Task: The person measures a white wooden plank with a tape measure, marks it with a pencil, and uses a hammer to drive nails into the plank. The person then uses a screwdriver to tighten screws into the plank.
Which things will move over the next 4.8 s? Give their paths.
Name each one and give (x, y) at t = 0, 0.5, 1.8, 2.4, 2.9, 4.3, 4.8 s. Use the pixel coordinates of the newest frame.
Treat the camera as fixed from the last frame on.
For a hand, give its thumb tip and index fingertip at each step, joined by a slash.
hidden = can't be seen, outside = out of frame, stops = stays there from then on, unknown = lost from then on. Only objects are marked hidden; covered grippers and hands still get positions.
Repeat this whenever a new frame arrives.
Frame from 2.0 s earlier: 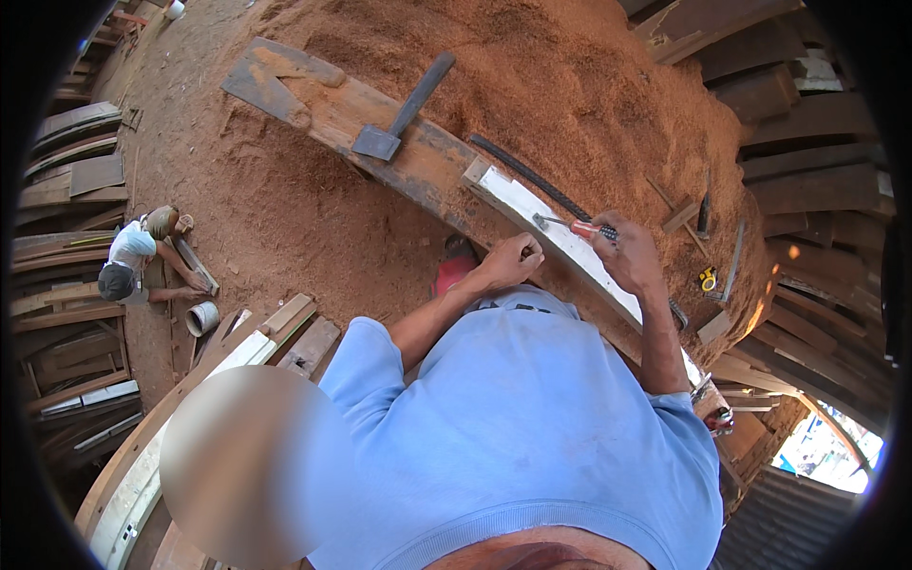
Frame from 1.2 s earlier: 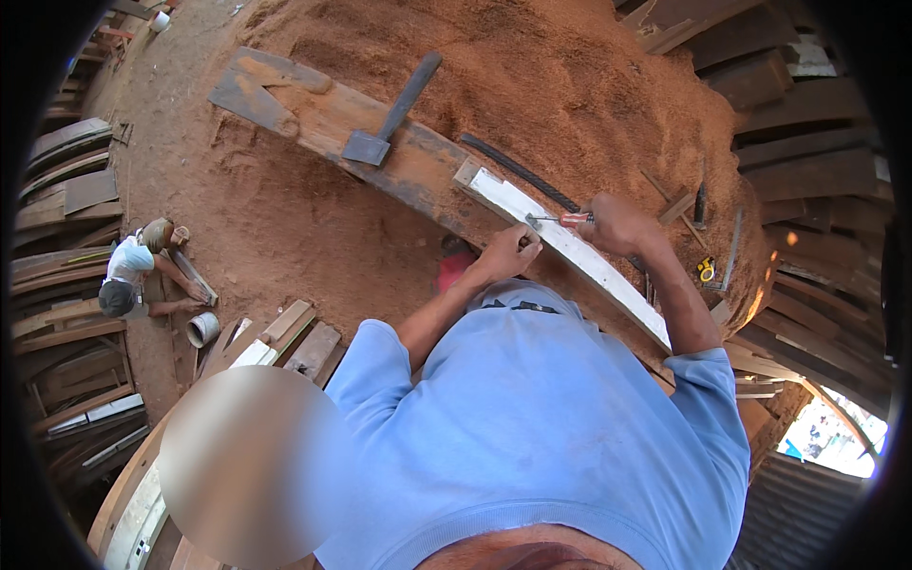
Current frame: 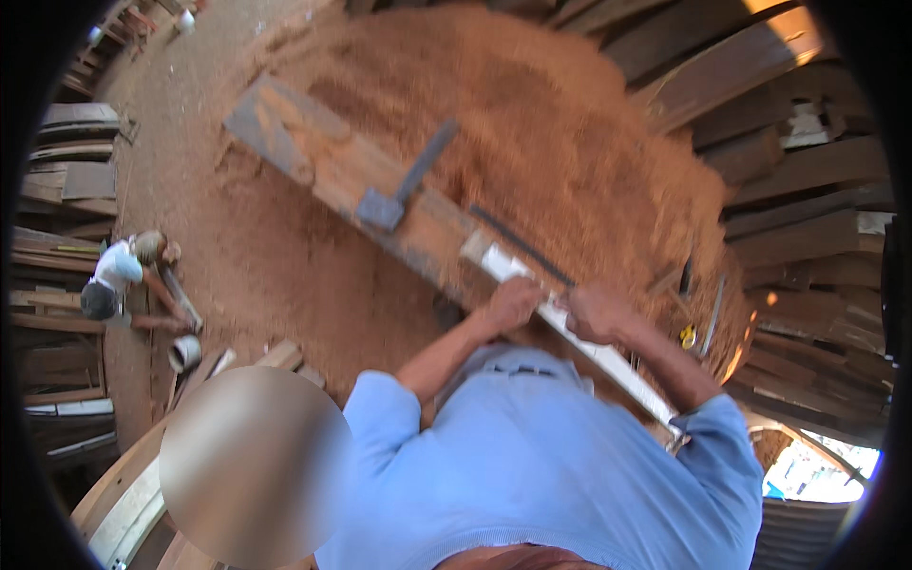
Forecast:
red-handled screwdriver: (560, 301) (559, 306) (562, 306) (583, 346) (572, 355) (607, 258) (551, 242)
left hand: (539, 301)/(546, 297) (542, 306)/(545, 299) (538, 302)/(542, 297) (571, 314)/(584, 327) (567, 325)/(569, 334) (453, 209)/(434, 192) (409, 205)/(399, 178)
right hand: (574, 317)/(576, 311) (577, 326)/(575, 322) (566, 320)/(564, 306) (568, 337)/(564, 312) (569, 361)/(569, 323) (609, 269)/(607, 242) (555, 266)/(561, 240)

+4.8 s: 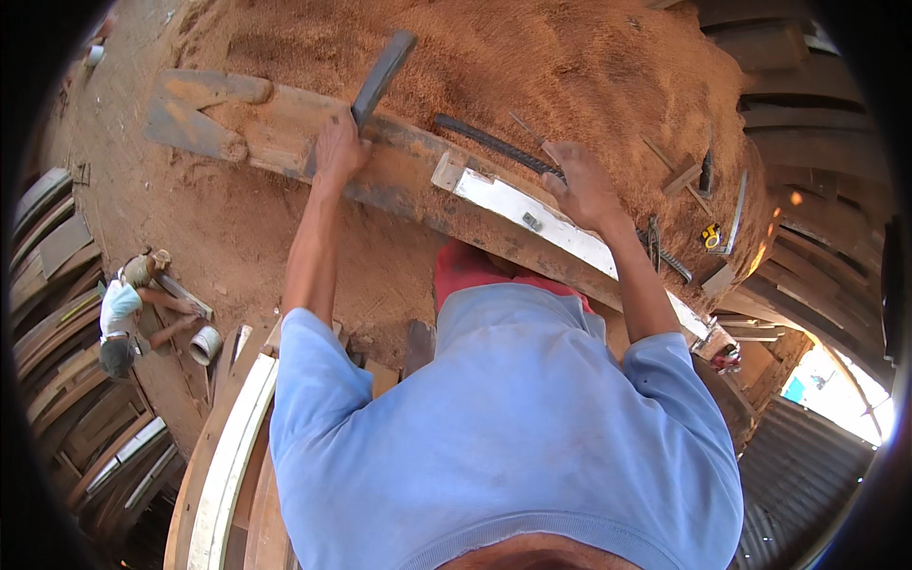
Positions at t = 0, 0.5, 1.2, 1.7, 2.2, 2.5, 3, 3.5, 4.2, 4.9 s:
dark square-headed hammer: (363, 103) (524, 271) (610, 297) (528, 269) (529, 271) (530, 275) (571, 292) (511, 268) (551, 328) (533, 315)
left hand: (362, 138)/(342, 113) (482, 295)/(475, 272) (496, 220)/(517, 206) (491, 145)/(472, 125) (496, 140)/(477, 124) (495, 140)/(479, 128) (477, 125)/(472, 116) (489, 146)/(476, 131) (498, 183)/(505, 156) (518, 216)/(523, 186)
right hand: (549, 179)/(552, 145) (516, 285)/(503, 250) (593, 308)/(593, 315) (514, 287)/(517, 290) (504, 277)/(502, 288) (512, 281)/(515, 284) (552, 287)/(551, 294) (488, 264)/(487, 273) (529, 327)/(525, 332) (510, 320)/(504, 325)

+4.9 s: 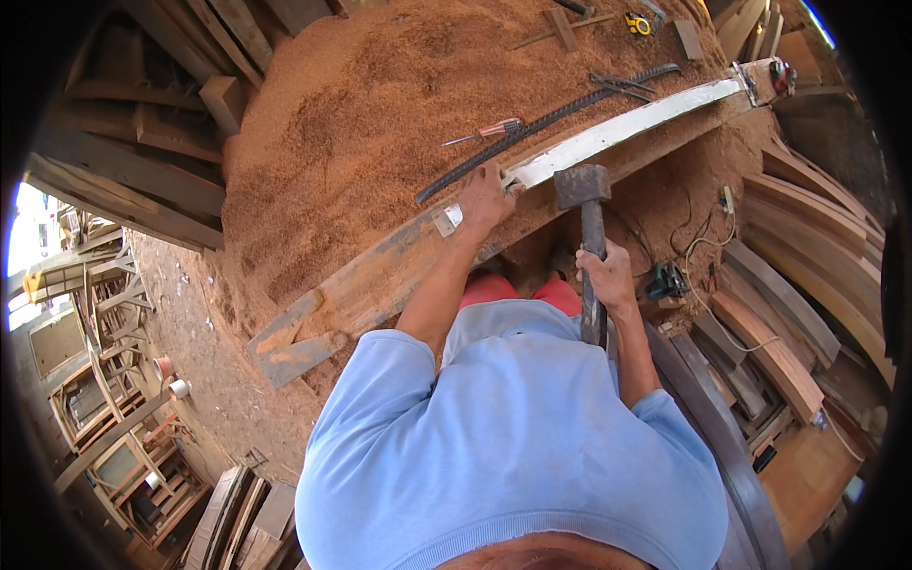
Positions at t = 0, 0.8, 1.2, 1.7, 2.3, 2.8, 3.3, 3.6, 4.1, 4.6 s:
red-handled screwdriver: (486, 131) (486, 131) (486, 131) (482, 141) (505, 115) (553, 206) (576, 271) (573, 282) (571, 280) (563, 279)
dark square-headed hammer: (593, 231) (527, 91) (535, 94) stops
white wooden plank: (603, 137) (603, 137) (603, 137) (603, 137) (584, 139) (605, 141) (617, 161) (613, 169) stops
left hand: (519, 190)/(498, 172) (503, 190)/(491, 181) (503, 196)/(481, 193) (499, 208)/(497, 191) (501, 220)/(492, 184) (497, 235)/(498, 187) (504, 254)/(514, 202) stops
right hand: (582, 253)/(584, 259) (543, 97)/(529, 80) (506, 129)/(496, 118) (507, 153)/(490, 140) (532, 137)/(529, 131) (571, 245)/(564, 222) (573, 294)/(568, 270) (569, 303)/(565, 278) (565, 302)/(563, 276) (556, 295)/(544, 281)

